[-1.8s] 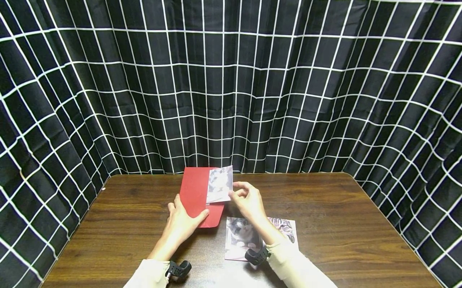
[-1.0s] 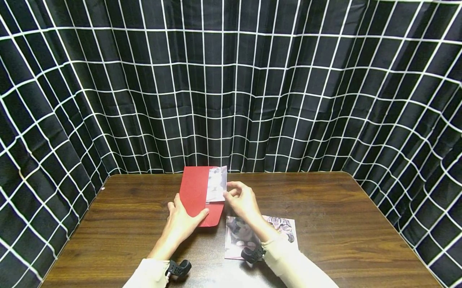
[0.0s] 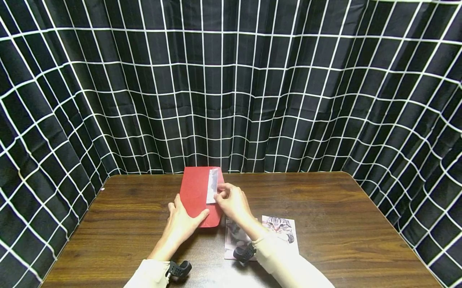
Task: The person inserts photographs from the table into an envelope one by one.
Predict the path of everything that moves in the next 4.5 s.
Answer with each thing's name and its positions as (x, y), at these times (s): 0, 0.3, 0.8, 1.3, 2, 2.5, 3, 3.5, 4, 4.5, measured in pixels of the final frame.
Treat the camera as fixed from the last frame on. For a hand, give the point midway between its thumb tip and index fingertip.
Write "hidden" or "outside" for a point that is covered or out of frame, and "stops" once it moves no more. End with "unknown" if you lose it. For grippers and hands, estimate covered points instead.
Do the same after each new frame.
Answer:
right hand: (228, 187) (226, 187) (224, 187) (227, 188) (241, 189) (255, 193) (272, 200) (286, 210) (294, 222) (296, 231)

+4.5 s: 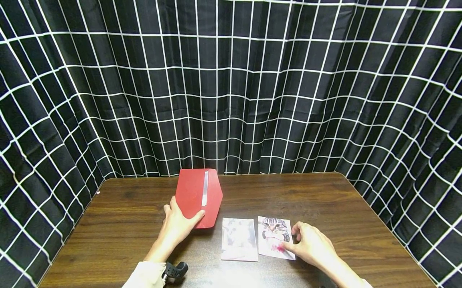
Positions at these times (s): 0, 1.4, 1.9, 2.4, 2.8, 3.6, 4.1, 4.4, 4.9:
tabby cat photograph with pink flower: (276, 238) (272, 238) (271, 237) (269, 220) (260, 202) (242, 186) (230, 183) (225, 184) (219, 185)
right hand: (291, 231) (289, 233) (290, 228) (288, 210) (280, 197) (264, 185) (253, 182) (248, 183) (244, 183)

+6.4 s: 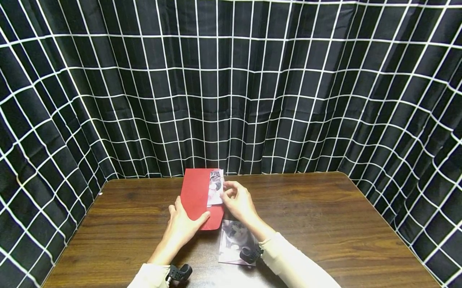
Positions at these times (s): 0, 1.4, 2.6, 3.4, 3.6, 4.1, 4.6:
right hand: (234, 186) (225, 187) (245, 200) (259, 223) (261, 229) (261, 237) (259, 238)

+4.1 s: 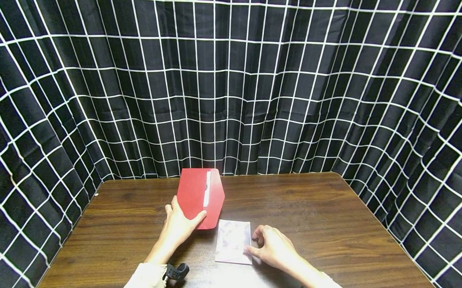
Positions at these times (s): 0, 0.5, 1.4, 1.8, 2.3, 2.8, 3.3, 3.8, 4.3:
pale kitten photograph: (234, 242) (234, 242) (232, 244) (230, 244) (228, 246) (228, 243) (238, 215) (241, 194) (233, 188)
right hand: (258, 236) (255, 237) (254, 239) (254, 238) (252, 238) (252, 230) (258, 208) (261, 191) (254, 186)

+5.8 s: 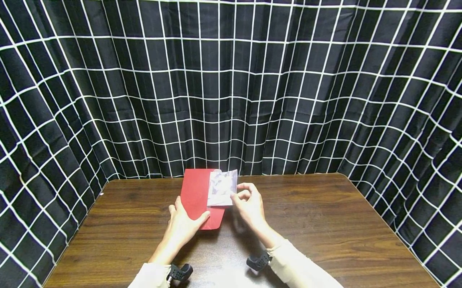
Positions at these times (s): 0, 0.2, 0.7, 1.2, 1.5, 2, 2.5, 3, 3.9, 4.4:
red envelope: (201, 198) (201, 198) (202, 198) (203, 199) (203, 199) (203, 199) (205, 199) (205, 198) (196, 201) (192, 207)
pale kitten photograph: (222, 188) (222, 188) (222, 189) (217, 188) (215, 188) (214, 188) (215, 188) (215, 187) (205, 193) (199, 200)
left hand: (208, 199) (208, 199) (208, 198) (208, 199) (209, 199) (209, 199) (210, 199) (211, 198) (203, 200) (198, 205)
right hand: (244, 187) (244, 187) (244, 188) (237, 186) (233, 187) (229, 189) (228, 188) (227, 189) (237, 191) (248, 192)

